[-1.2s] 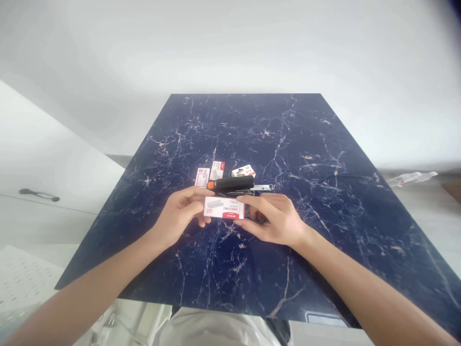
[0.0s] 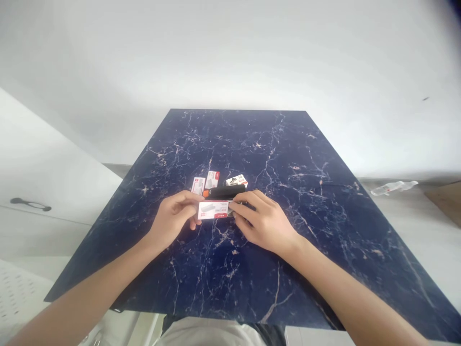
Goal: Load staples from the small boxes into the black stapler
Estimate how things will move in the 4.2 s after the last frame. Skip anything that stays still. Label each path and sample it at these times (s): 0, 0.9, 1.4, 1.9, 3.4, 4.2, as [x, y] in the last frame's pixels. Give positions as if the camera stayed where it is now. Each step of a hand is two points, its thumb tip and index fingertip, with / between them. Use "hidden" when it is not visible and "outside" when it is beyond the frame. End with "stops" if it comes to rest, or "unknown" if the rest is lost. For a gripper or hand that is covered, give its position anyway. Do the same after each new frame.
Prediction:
white and red staple box: [214, 210] [209, 200] [221, 212] [221, 228] stops
left hand: [196, 207]/[202, 202] [195, 199]/[198, 194] [207, 213]/[210, 209] [201, 212]/[211, 210] [199, 206]/[210, 193] [212, 209]/[213, 191]
right hand: [239, 215]/[230, 211] [259, 192]/[252, 196] [236, 209]/[230, 211] [271, 189]/[267, 184] [248, 198]/[245, 195] [241, 214]/[243, 177]

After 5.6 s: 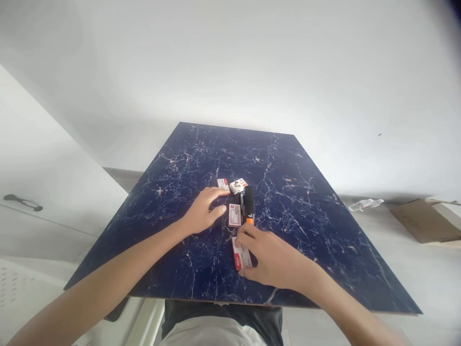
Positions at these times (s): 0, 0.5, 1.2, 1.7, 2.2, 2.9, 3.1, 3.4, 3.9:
black stapler with orange button: [249, 204] [249, 204] [249, 204] [249, 204] [249, 204] [270, 199] [302, 190] [335, 181] [334, 184]
white and red staple box: [241, 255] [232, 220] [232, 220] [232, 220] [232, 220] [260, 216] [293, 204] [323, 193] [320, 191]
white and red staple box: [223, 185] [223, 185] [227, 179] [232, 219] [232, 219] [265, 213] [296, 201] [327, 190] [322, 186]
small white box with black picture: [238, 185] [238, 185] [237, 186] [236, 187] [238, 203] [256, 198] [287, 189] [319, 181] [314, 178]
left hand: [224, 207]/[231, 194] [222, 215]/[226, 203] [221, 209]/[217, 208] [234, 229]/[225, 222] [232, 231]/[224, 215] [257, 220]/[253, 185] [290, 209]/[284, 177] [326, 200]/[319, 172] [294, 192]/[294, 187]
right hand: [243, 263]/[237, 246] [231, 204]/[232, 197] [228, 192]/[230, 181] [234, 185]/[243, 182] [234, 191]/[235, 193] [273, 206]/[270, 191] [303, 195]/[301, 186] [336, 186]/[334, 181] [353, 192]/[354, 200]

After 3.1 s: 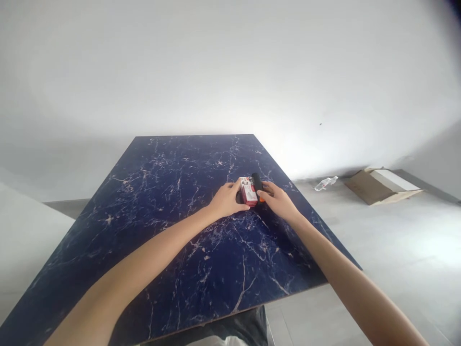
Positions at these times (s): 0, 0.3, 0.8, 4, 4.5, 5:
black stapler with orange button: [258, 187] [285, 173] [284, 176] [284, 176] [284, 176] [278, 172]
white and red staple box: [251, 203] [278, 186] [276, 184] [276, 184] [276, 184] [269, 185]
white and red staple box: [250, 200] [278, 183] [276, 180] [276, 180] [276, 180] [269, 182]
small white box with black picture: [248, 188] [274, 175] [270, 173] stops
left hand: [251, 208]/[242, 178] [281, 191]/[272, 167] [248, 191]/[250, 186] unknown
right hand: [260, 192]/[259, 183] [287, 177]/[286, 173] [298, 180]/[301, 187] [199, 206]/[208, 212] [227, 181]/[231, 189] [274, 171]/[276, 175]

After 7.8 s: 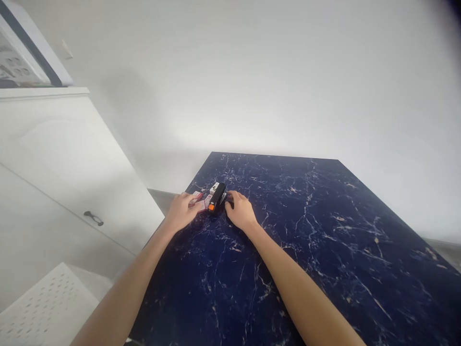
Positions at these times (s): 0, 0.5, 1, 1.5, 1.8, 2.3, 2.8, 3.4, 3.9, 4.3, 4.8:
black stapler with orange button: [218, 198] [216, 200] [216, 200] [216, 202] [219, 207] stops
white and red staple box: [195, 200] [195, 200] [195, 195] [195, 195] [192, 200] [192, 194] [198, 192] [213, 196] [212, 202] [212, 201] [214, 199]
left hand: [199, 202]/[200, 199] [199, 202]/[201, 196] [201, 203]/[204, 207] [201, 205]/[200, 200] [183, 200]/[186, 200] [189, 195]/[188, 190] [192, 198]/[193, 193] [205, 206]/[206, 205] [208, 203]/[213, 194] [206, 202]/[210, 196] [207, 200]/[208, 195]
right hand: [229, 203]/[228, 192] [222, 206]/[224, 192] [221, 205]/[224, 200] [233, 200]/[227, 190] [240, 202]/[230, 200] [238, 203]/[229, 199] [240, 195]/[236, 192] [224, 194]/[223, 186] [221, 203]/[217, 197] [226, 198]/[224, 190] [233, 191]/[234, 191]

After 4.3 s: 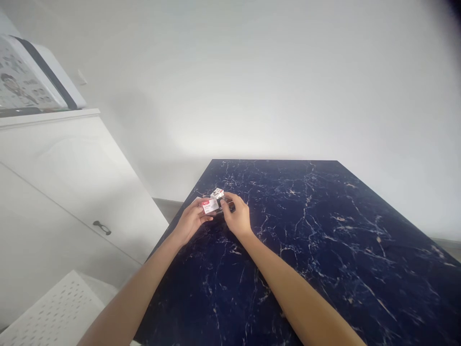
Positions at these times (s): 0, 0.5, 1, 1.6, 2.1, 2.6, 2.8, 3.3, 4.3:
white and red staple box: [211, 206] [213, 204] [214, 205] [214, 206] [213, 204] [194, 204] [195, 206] [196, 201] [195, 204]
left hand: [205, 206]/[209, 201] [206, 205]/[208, 200] [207, 206]/[210, 202] [209, 206]/[210, 202] [204, 205]/[208, 200] [190, 203]/[191, 201] [192, 207]/[193, 208] [207, 219]/[208, 202] [194, 212]/[201, 203]
right hand: [224, 202]/[222, 195] [231, 195]/[232, 195] [229, 196]/[229, 197] [226, 198]/[226, 199] [224, 200]/[222, 199] [235, 199]/[232, 194] [234, 204]/[236, 193] [228, 211]/[229, 194] [227, 192]/[222, 184]

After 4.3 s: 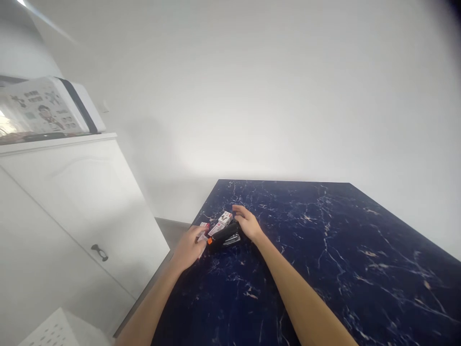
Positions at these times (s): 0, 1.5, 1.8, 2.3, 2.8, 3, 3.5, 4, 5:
black stapler with orange button: [224, 235] [320, 328] [320, 325] [320, 325] [320, 326] [293, 295] [290, 293] [290, 292] [288, 283]
staple box with red-bordered label: hidden [296, 295] [296, 295] [295, 286] [280, 266] stops
white and red staple box: [203, 231] [262, 342] stops
small white box with black picture: [225, 219] [355, 314] [340, 293] [318, 270] [318, 266] [321, 266] [320, 268] [320, 267] [328, 260]
left hand: [202, 239]/[209, 228] [271, 284]/[279, 277] [278, 296]/[290, 287] [278, 290]/[299, 291] [298, 338]/[310, 298] [283, 304]/[289, 276] [294, 319]/[292, 281] [265, 285]/[270, 269] [281, 309]/[285, 275]
right hand: [237, 217]/[231, 208] [346, 312]/[325, 290] [329, 297]/[318, 275] [314, 274]/[305, 255] [317, 276]/[307, 255] [320, 276]/[310, 256] [322, 276]/[310, 256] [323, 280]/[310, 257] [319, 294]/[306, 261]

